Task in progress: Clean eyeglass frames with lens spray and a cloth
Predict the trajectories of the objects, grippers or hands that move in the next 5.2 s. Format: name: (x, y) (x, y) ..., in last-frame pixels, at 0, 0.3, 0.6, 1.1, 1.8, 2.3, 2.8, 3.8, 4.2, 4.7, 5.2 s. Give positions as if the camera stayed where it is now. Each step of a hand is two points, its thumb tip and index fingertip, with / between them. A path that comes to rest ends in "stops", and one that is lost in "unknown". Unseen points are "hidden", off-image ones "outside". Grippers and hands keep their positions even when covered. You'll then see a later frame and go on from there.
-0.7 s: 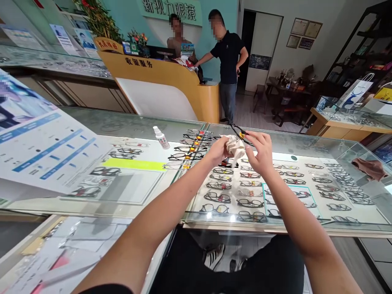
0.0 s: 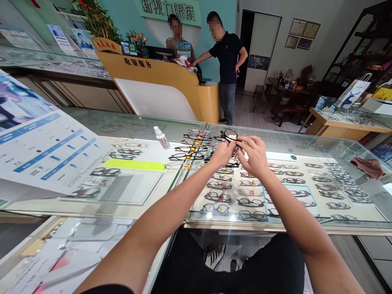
black round-framed eyeglasses: (230, 136) (237, 137) (243, 140) (249, 144) (244, 144) (252, 145) (258, 138) (262, 131) (269, 129) (269, 128) (266, 130)
cream cleaning cloth: (228, 145) (226, 137) (234, 142) (239, 144) (237, 145) (235, 145) (230, 146) (229, 141) (226, 145) (170, 142) (161, 137)
left hand: (236, 140)/(232, 150) (235, 139)/(234, 142) (238, 148)/(237, 140) (238, 149)/(241, 139) (245, 144)/(240, 148) (234, 137)/(232, 141) (232, 134)/(230, 139) (228, 129)/(228, 138) (221, 134)/(223, 135) (175, 132)/(168, 140) unknown
right hand: (238, 150)/(233, 144) (239, 141)/(238, 149) (243, 140)/(243, 146) (249, 141)/(250, 145) (248, 144)/(247, 149) (254, 144)/(255, 149) (258, 138)/(261, 142) (262, 131)/(259, 133) (269, 128)/(267, 130) stops

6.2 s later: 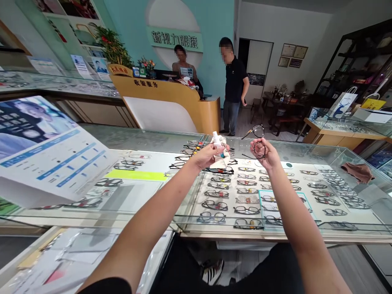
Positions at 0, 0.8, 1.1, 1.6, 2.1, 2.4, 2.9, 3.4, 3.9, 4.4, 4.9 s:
black round-framed eyeglasses: (258, 141) (251, 144) (233, 153) (241, 149) (244, 147) (245, 146) (245, 146) (245, 147) (245, 146) (249, 143) (244, 145)
cream cleaning cloth: (224, 151) (219, 158) (218, 151) (223, 153) (192, 146) (150, 137) (163, 143) (163, 143) (144, 140) (210, 144) (229, 159)
small white spray bottle: (217, 142) (214, 150) (220, 155) (225, 157) (181, 133) (156, 134) (167, 140) (167, 144) (170, 147) stops
left hand: (226, 149)/(225, 147) (211, 134)/(220, 152) (226, 146)/(214, 156) (233, 155)/(225, 160) (189, 132)/(186, 135) (164, 134)/(162, 137) (175, 140)/(171, 147) (179, 146)/(172, 148) (146, 131)/(151, 138) (206, 128)/(210, 135) (224, 144)/(225, 149)
right hand: (261, 137)/(258, 141) (252, 138)/(251, 145) (233, 152)/(235, 159) (239, 146)/(240, 153) (245, 141)/(243, 146) (247, 141)/(245, 146) (245, 141)/(243, 146) (245, 142)/(244, 146) (246, 141)/(244, 146) (250, 139)/(249, 144) (247, 141)/(244, 146)

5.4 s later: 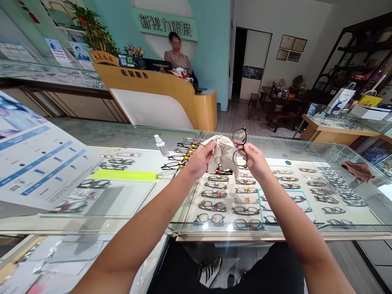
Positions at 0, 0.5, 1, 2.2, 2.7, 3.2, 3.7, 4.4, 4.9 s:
black round-framed eyeglasses: (240, 147) (238, 149) (248, 142) (238, 146) stops
cream cleaning cloth: (223, 154) (224, 157) (233, 154) (238, 171) (232, 168) (236, 170) (234, 169) (236, 168) (232, 168)
left hand: (217, 141)/(220, 142) (225, 147)/(227, 147) (221, 144)/(212, 154) (241, 159)/(237, 156) (236, 154)/(232, 156) (241, 161)/(239, 157) (241, 162)/(237, 153) (240, 162)/(241, 154) (232, 151)/(236, 156)
right hand: (242, 144)/(240, 150) (242, 145)/(238, 150) (250, 140)/(248, 147) (241, 146)/(238, 153) (240, 148)/(236, 154) (240, 148)/(239, 153) (236, 150)/(237, 155) (239, 148)/(237, 151) (237, 150)/(235, 153)

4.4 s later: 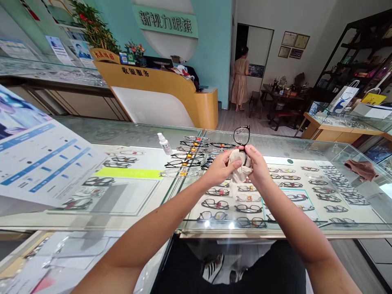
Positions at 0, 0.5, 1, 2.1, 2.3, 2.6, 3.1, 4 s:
black round-framed eyeglasses: (242, 145) (241, 145) (236, 155) (237, 155) (236, 156) (236, 161) (249, 144) (246, 145)
cream cleaning cloth: (239, 166) (236, 167) (223, 158) (228, 162) (228, 163) (227, 163) (229, 155) (234, 158)
left hand: (244, 161)/(244, 152) (236, 149)/(239, 155) (218, 132)/(229, 141) (232, 148)/(230, 152) (238, 154)/(230, 150) (225, 139)/(224, 152) (222, 134)/(230, 140) (233, 146)/(239, 146)
right hand: (243, 146)/(241, 150) (241, 148)/(239, 151) (236, 154)/(235, 160) (236, 155)/(238, 161) (235, 156)/(236, 163) (229, 160)/(233, 165) (251, 141)/(250, 145) (241, 151)/(242, 154)

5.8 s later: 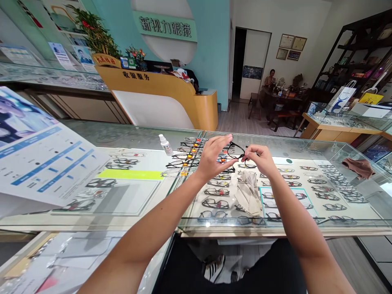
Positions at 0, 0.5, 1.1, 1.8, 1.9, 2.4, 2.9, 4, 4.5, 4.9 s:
black round-framed eyeglasses: (242, 155) (230, 139) (231, 140) (228, 140) (228, 140) (231, 139) (231, 139) (230, 140) (229, 139) (232, 139)
left hand: (240, 161)/(234, 140) (225, 143)/(209, 129) (224, 143)/(210, 131) (223, 143)/(208, 131) (223, 143)/(209, 130) (225, 145)/(210, 130) (225, 143)/(211, 129) (223, 142)/(211, 133) (227, 144)/(209, 132) (226, 143)/(214, 131)
right hand: (245, 153)/(245, 160) (242, 150)/(250, 134) (242, 149)/(249, 137) (241, 149)/(247, 138) (241, 149)/(248, 139) (243, 148)/(249, 136) (242, 148)/(249, 134) (241, 147)/(248, 137) (241, 148)/(245, 137) (242, 147)/(251, 134)

